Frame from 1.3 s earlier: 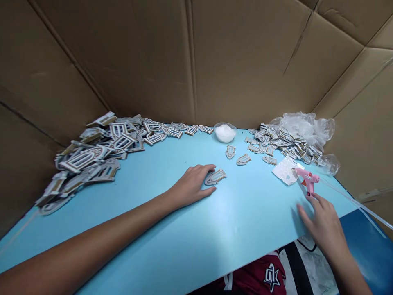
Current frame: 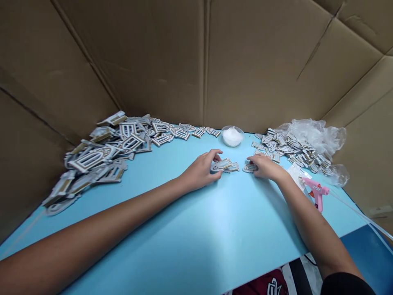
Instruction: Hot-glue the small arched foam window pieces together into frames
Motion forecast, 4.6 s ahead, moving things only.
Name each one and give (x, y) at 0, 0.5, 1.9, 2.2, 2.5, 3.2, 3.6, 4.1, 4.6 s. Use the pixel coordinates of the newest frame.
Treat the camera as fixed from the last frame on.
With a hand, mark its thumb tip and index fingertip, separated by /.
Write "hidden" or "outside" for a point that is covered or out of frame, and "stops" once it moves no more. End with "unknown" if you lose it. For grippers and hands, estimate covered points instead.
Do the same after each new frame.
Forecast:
glued arched window frame: (220, 166) (235, 165) hidden hidden hidden hidden hidden hidden hidden
glued arched window frame: (250, 167) (279, 160) hidden hidden hidden hidden hidden hidden hidden
arched foam window piece: (212, 131) (212, 131) (212, 131) (212, 131) (212, 131) (212, 131) (212, 131) (212, 131) (216, 143)
left hand: (221, 171)/(222, 155) (234, 171)/(240, 156) (267, 151)/(277, 137) (275, 150)/(286, 140) (274, 140)/(282, 127) (178, 134)/(176, 124) (206, 138)/(203, 129) (210, 152)/(208, 141) (219, 153)/(218, 145)
right hand: (257, 173)/(246, 165) (275, 166)/(277, 162) (285, 152)/(286, 144) (290, 150)/(289, 143) (291, 150)/(286, 144) (256, 158)/(253, 157) (254, 160)/(251, 159) stops

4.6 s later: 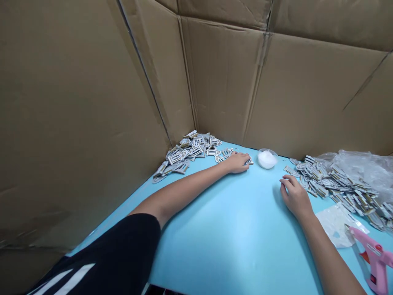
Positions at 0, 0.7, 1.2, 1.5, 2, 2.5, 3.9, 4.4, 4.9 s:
arched foam window piece: (249, 161) (251, 178) (262, 192) (263, 188) (252, 205) (256, 197) (256, 196) stops
arched foam window piece: hidden (240, 178) (239, 200) (241, 199) (239, 200) (240, 198) (246, 195) (246, 194) (247, 191)
arched foam window piece: hidden hidden hidden (216, 209) (216, 209) (226, 192) (236, 197) (237, 194) (236, 188)
left hand: (250, 170)/(251, 163) (239, 193)/(245, 185) (235, 211)/(245, 197) (237, 191)/(245, 191) (231, 198)/(239, 197) (223, 200)/(226, 195) (237, 202)/(238, 203) (239, 202)/(239, 202) (230, 177)/(233, 174)
right hand: (282, 185)/(278, 183) (269, 190)/(265, 183) (257, 197)/(259, 193) (262, 196)/(258, 193) (252, 206)/(251, 202) (252, 198)/(252, 194) (251, 206)/(249, 207) (251, 205)/(249, 207) (255, 196)/(255, 197)

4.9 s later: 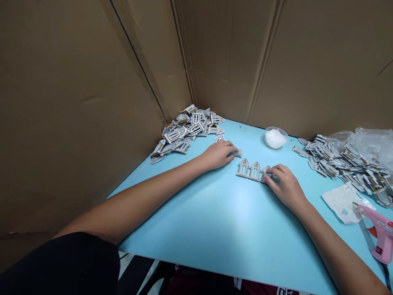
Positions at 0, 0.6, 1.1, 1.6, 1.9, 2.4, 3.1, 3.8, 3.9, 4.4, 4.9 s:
arched foam window piece: (236, 152) (237, 196) (263, 202) (263, 196) stops
arched foam window piece: (219, 138) (219, 138) (216, 137) (250, 191) (253, 192) (255, 193) (251, 192) stops
arched foam window piece: (216, 130) (216, 130) (216, 130) (216, 130) (216, 130) (216, 130) (216, 130) (212, 161) (226, 171) (240, 190) (240, 187)
left hand: (237, 157)/(239, 153) (234, 183)/(237, 187) (214, 146)/(218, 138) (245, 203)/(251, 195) (246, 202)/(247, 201) (251, 204)/(251, 202) (241, 160)/(242, 156) (219, 157)/(220, 155) (224, 166)/(226, 165) (236, 199)/(236, 196) (240, 200)/(239, 199)
right hand: (265, 176)/(263, 177) (248, 204)/(242, 201) (264, 208)/(263, 209) (269, 206)/(265, 206) (267, 207)/(264, 210) (266, 206)/(264, 209) (261, 202)/(263, 206) (264, 197)/(265, 202) (264, 197)/(265, 202) (261, 202)/(264, 206) (260, 206)/(258, 207)

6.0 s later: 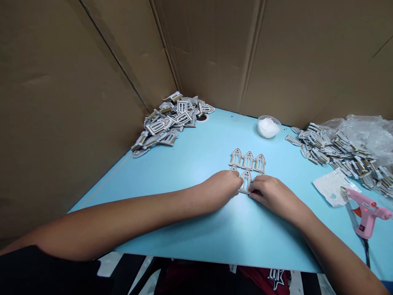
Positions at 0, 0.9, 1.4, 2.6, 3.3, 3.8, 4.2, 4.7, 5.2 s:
stack of translucent plastic panes: hidden hidden (266, 127) (240, 145) (230, 141) (216, 132) stops
left hand: (235, 190)/(233, 193) (236, 169)/(237, 161) (236, 157)/(237, 151) (243, 151)/(246, 142) (238, 142)/(238, 141) (220, 129)/(220, 130) (221, 131)/(221, 129) stops
right hand: (251, 194)/(250, 198) (261, 174)/(261, 175) (266, 122)/(266, 122) (244, 138)/(247, 142) (237, 144)/(230, 141) (248, 142)/(247, 140) (245, 145)/(248, 143) (241, 145)/(242, 139) (241, 142)/(242, 142)

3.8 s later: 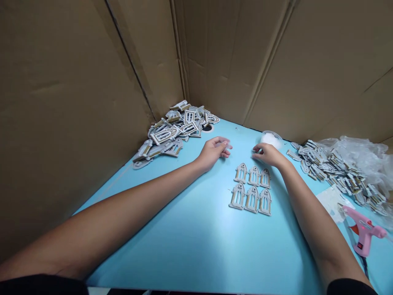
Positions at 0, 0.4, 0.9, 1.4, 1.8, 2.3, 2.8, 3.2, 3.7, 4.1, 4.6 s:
left hand: (227, 143)/(228, 144) (229, 145)/(229, 143) (231, 146)/(229, 142) (231, 146)/(230, 143) (231, 146)/(230, 143) (232, 146)/(231, 144) (232, 146)/(231, 144) (232, 146)/(231, 144) (232, 146)/(232, 144) (228, 146)/(230, 141) (227, 146)/(228, 135)
right hand: (253, 157)/(252, 154) (249, 159)/(251, 157) (246, 159)/(246, 152) (246, 156)/(247, 156) (247, 161)/(246, 155) (246, 162)/(248, 158) (249, 164)/(253, 162) (247, 160)/(246, 155) (236, 153)/(240, 152) (237, 155)/(238, 152) (239, 157)/(242, 155)

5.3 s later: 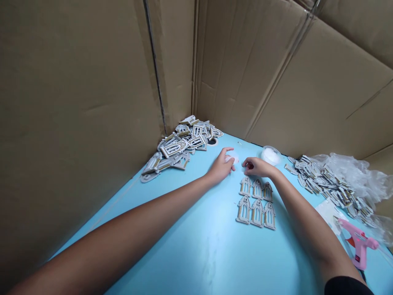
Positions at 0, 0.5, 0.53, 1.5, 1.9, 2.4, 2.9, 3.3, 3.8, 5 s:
stack of translucent plastic panes: (232, 159) (232, 159) (232, 159) (232, 159) (232, 159) (235, 162) (235, 163) (235, 164) (241, 168) (239, 169)
left hand: (233, 160)/(234, 150) (233, 160)/(234, 151) (233, 160)/(234, 151) (233, 160)/(234, 151) (234, 160)/(234, 151) (240, 163)/(240, 162) (245, 166)/(241, 163) (243, 165)/(241, 164) (247, 169)/(246, 169) (246, 170)/(244, 170)
right hand: (242, 172)/(242, 169) (244, 176)/(246, 172) (244, 176)/(245, 172) (249, 173)/(248, 167) (245, 171)/(249, 169) (241, 165)/(247, 161) (253, 158)/(256, 160) (260, 178)/(252, 176) (250, 183)/(251, 187) (246, 185)/(246, 182)

